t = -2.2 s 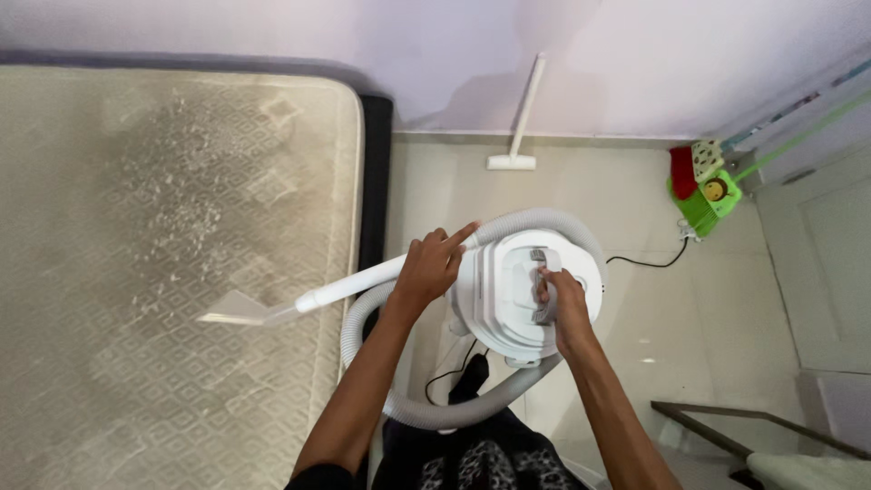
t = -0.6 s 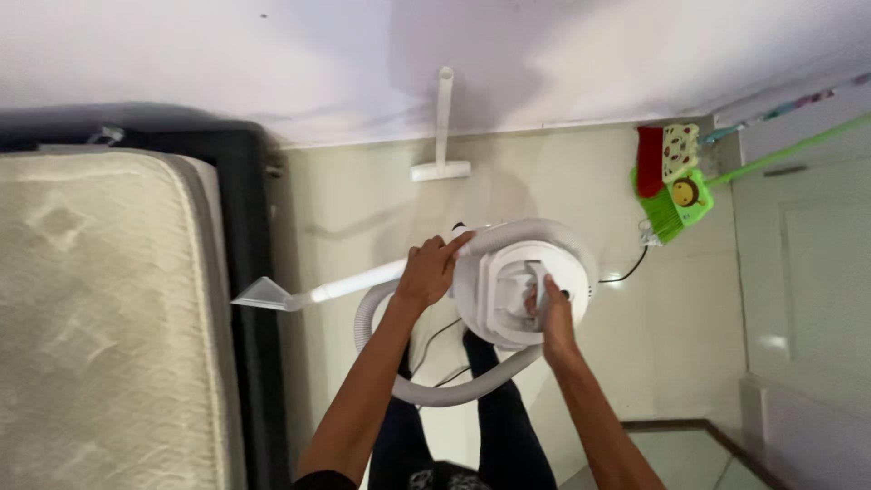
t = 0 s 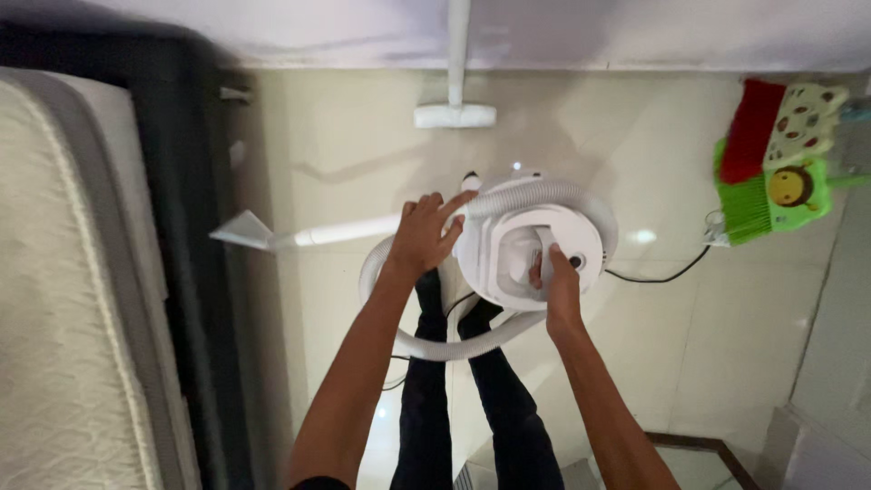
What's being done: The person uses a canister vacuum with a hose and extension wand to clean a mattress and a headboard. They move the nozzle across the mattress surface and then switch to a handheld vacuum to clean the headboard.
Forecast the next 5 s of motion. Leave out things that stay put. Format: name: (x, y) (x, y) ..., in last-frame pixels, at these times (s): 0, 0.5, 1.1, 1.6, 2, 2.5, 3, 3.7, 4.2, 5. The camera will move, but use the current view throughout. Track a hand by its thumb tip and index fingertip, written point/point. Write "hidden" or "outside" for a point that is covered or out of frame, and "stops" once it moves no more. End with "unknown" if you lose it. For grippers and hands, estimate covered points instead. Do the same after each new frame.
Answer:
white canister vacuum with hose and wand: (533, 250) (450, 183) (413, 232) (607, 247) (607, 247) (607, 247) (607, 247) (607, 247) (607, 247) hidden
left hand: (460, 221)/(473, 191) (429, 190)/(443, 169) (419, 187)/(427, 163) (409, 207)/(422, 164) (422, 225)/(424, 185) (427, 247)/(426, 246) (397, 257)/(395, 253) (129, 330)/(65, 298) outside outside
right hand: (555, 246)/(536, 264) (526, 202)/(512, 221) (507, 195)/(491, 211) (473, 199)/(488, 164) (481, 220)/(502, 172) (556, 250)/(559, 244) (503, 225)/(494, 200) (189, 88)/outside outside outside

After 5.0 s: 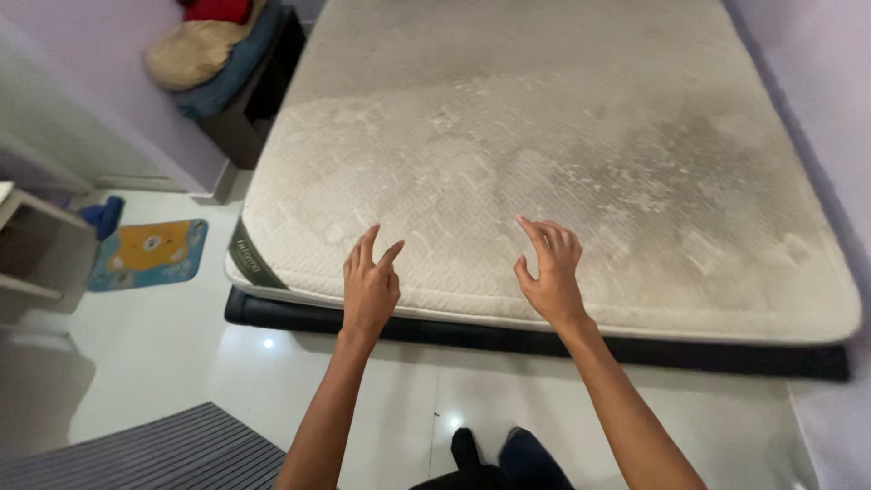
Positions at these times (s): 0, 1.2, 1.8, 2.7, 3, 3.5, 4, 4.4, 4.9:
left hand: (387, 270)/(399, 242) (240, 210)/(236, 197) (223, 199)/(228, 183) (128, 189)/(141, 174) (102, 192)/(113, 177) (43, 173)/(51, 163) (44, 134)/(51, 124) (77, 100)/(82, 92) (106, 62)/(109, 54)
right hand: (519, 261)/(519, 221) (345, 164)/(341, 150) (315, 183)/(311, 168) (203, 171)/(195, 137) (166, 176)/(156, 143) (121, 169)/(112, 141) (113, 125)/(107, 99) (143, 97)/(140, 78) (159, 65)/(158, 48)

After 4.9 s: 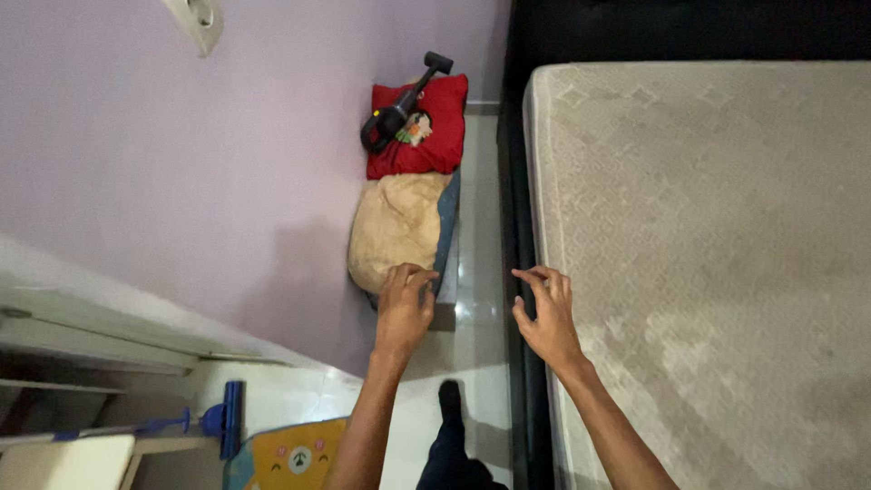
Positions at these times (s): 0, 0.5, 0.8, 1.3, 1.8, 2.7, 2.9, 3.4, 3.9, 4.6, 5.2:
black handheld vacuum: (395, 117) (395, 117) (395, 117) (395, 117) (427, 201) (489, 193) (496, 161) (521, 123) (559, 121) (577, 103) (578, 26)
left hand: (428, 289)/(433, 276) (413, 195)/(414, 188) (405, 158)/(408, 147) (406, 172)/(399, 144) (400, 237)/(394, 214) (478, 207)/(475, 196) (481, 169)/(479, 158) (508, 134)/(506, 123) (547, 133)/(550, 114) (584, 104)/(586, 72) (584, 23)/outside
right hand: (517, 301)/(516, 272) (481, 206)/(480, 179) (461, 160)/(459, 127) (445, 167)/(451, 137) (446, 212)/(448, 179) (492, 201)/(511, 175) (498, 164)/(521, 144) (514, 138)/(506, 155) (555, 146)/(553, 157) (577, 123)/(576, 133) (585, 38)/(568, 56)

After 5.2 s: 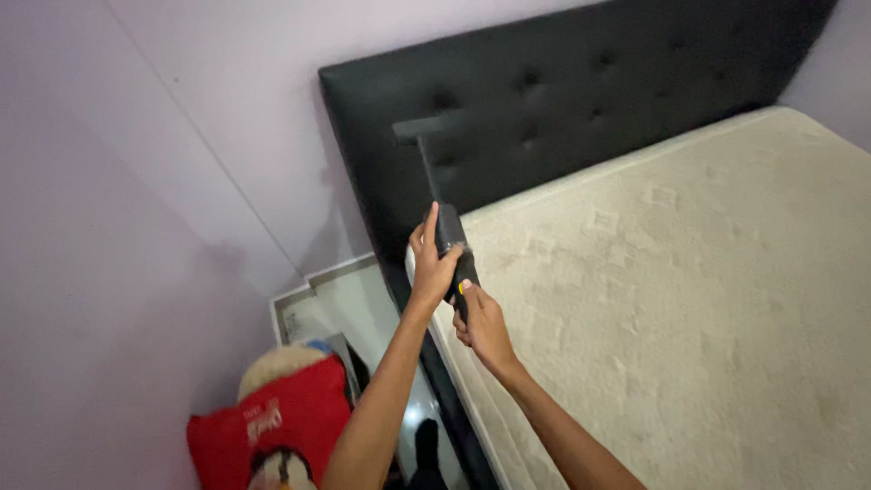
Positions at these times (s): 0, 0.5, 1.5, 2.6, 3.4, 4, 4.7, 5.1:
black handheld vacuum: (452, 245) (425, 187) (414, 190) (438, 171) (422, 153) (423, 181) (429, 178) (431, 152)
left hand: (459, 245)/(434, 201) (433, 187)/(409, 154) (422, 195)/(398, 165) (440, 159)/(420, 138) (426, 145)/(405, 129) (421, 168)/(407, 149) (428, 166)/(413, 146) (430, 138)/(416, 119)
right hand: (468, 282)/(454, 304) (439, 210)/(429, 230) (425, 215)/(418, 235) (448, 200)/(440, 215) (433, 181)/(425, 197) (432, 211)/(425, 229) (436, 212)/(429, 228) (442, 178)/(435, 198)

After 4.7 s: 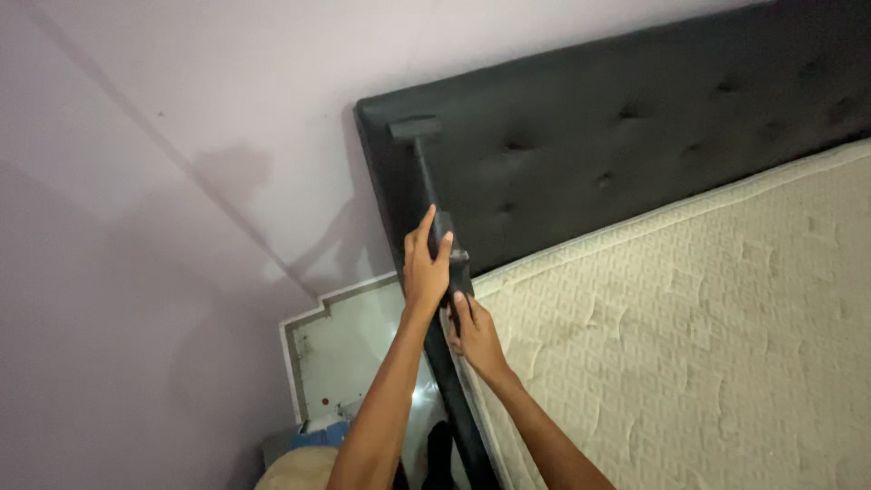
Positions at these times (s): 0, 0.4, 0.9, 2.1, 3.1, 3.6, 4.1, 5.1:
black handheld vacuum: (449, 245) (453, 214) (463, 266) (495, 262) (511, 161) (492, 209) (467, 265) (450, 257)
left hand: (449, 236)/(430, 206) (454, 199)/(435, 171) (465, 253)/(448, 225) (500, 246)/(485, 218) (516, 143)/(502, 112) (500, 193)/(489, 159) (475, 257)/(463, 223) (453, 241)/(433, 213)
right hand: (459, 295)/(450, 314) (469, 258)/(459, 281) (479, 306)/(467, 328) (514, 305)/(496, 327) (519, 201)/(502, 226) (508, 247)/(483, 270) (484, 304)/(461, 328) (468, 299)/(458, 324)

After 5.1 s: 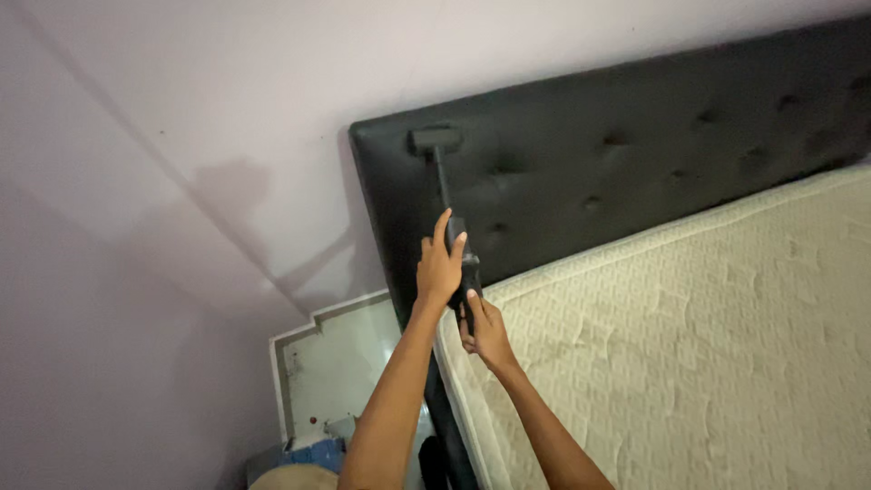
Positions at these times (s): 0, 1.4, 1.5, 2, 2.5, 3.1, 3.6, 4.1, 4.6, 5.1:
black handheld vacuum: (460, 250) (459, 212) (458, 216) (447, 260) (455, 227) (463, 217) (459, 234) (451, 266) (454, 216) (459, 214)
left hand: (463, 236)/(446, 210) (464, 209)/(446, 174) (465, 213)/(445, 179) (451, 256)/(432, 225) (461, 226)/(443, 194) (469, 212)/(449, 183) (465, 230)/(442, 197) (468, 278)/(441, 237) (470, 234)/(439, 190) (480, 230)/(447, 183)
right hand: (474, 290)/(464, 314) (471, 264)/(457, 275) (469, 268)/(456, 279) (459, 303)/(448, 318) (467, 278)/(456, 294) (479, 264)/(468, 281) (474, 274)/(463, 296) (480, 298)/(462, 326) (473, 262)/(456, 280) (485, 258)/(469, 283)

